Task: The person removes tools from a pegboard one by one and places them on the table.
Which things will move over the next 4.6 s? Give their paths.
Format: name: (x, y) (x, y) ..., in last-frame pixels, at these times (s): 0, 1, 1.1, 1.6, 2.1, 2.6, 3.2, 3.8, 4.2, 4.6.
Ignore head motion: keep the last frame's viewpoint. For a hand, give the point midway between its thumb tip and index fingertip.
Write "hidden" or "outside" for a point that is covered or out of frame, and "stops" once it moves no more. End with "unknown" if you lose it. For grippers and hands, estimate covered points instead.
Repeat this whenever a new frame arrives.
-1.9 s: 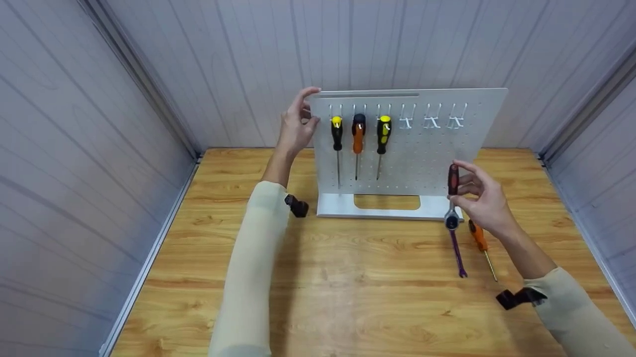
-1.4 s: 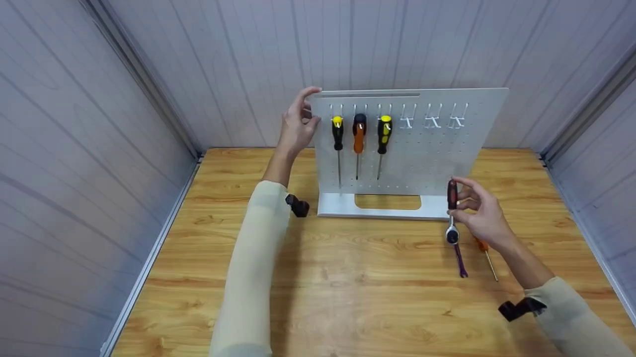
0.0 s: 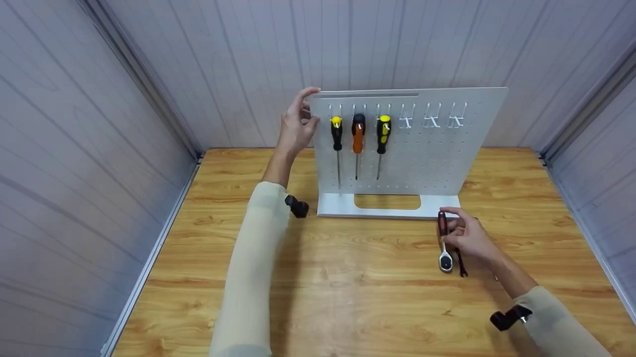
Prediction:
right hand: (438, 223) (432, 227) (432, 229) (433, 231) (432, 232) (433, 227) (433, 213) (420, 188) (413, 175) (404, 155)

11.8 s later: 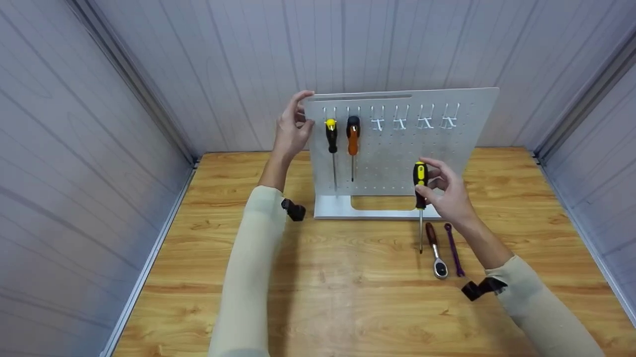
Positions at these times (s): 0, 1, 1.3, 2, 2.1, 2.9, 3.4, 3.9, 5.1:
black screwdriver with yellow patches on handle: (420, 204) (419, 237) (420, 245) (417, 257) (416, 257) stops
right hand: (415, 172) (412, 204) (413, 212) (407, 224) (406, 225) (403, 226) (401, 227) (404, 225) (399, 189)

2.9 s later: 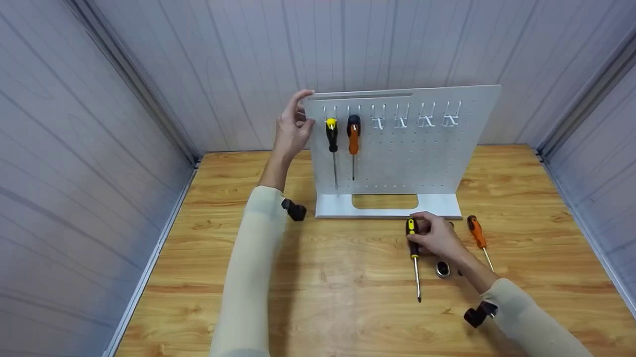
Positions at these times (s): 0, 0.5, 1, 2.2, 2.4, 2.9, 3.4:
right hand: (405, 225) (402, 226) (406, 224) (400, 188) (396, 181) (381, 166) (367, 150)

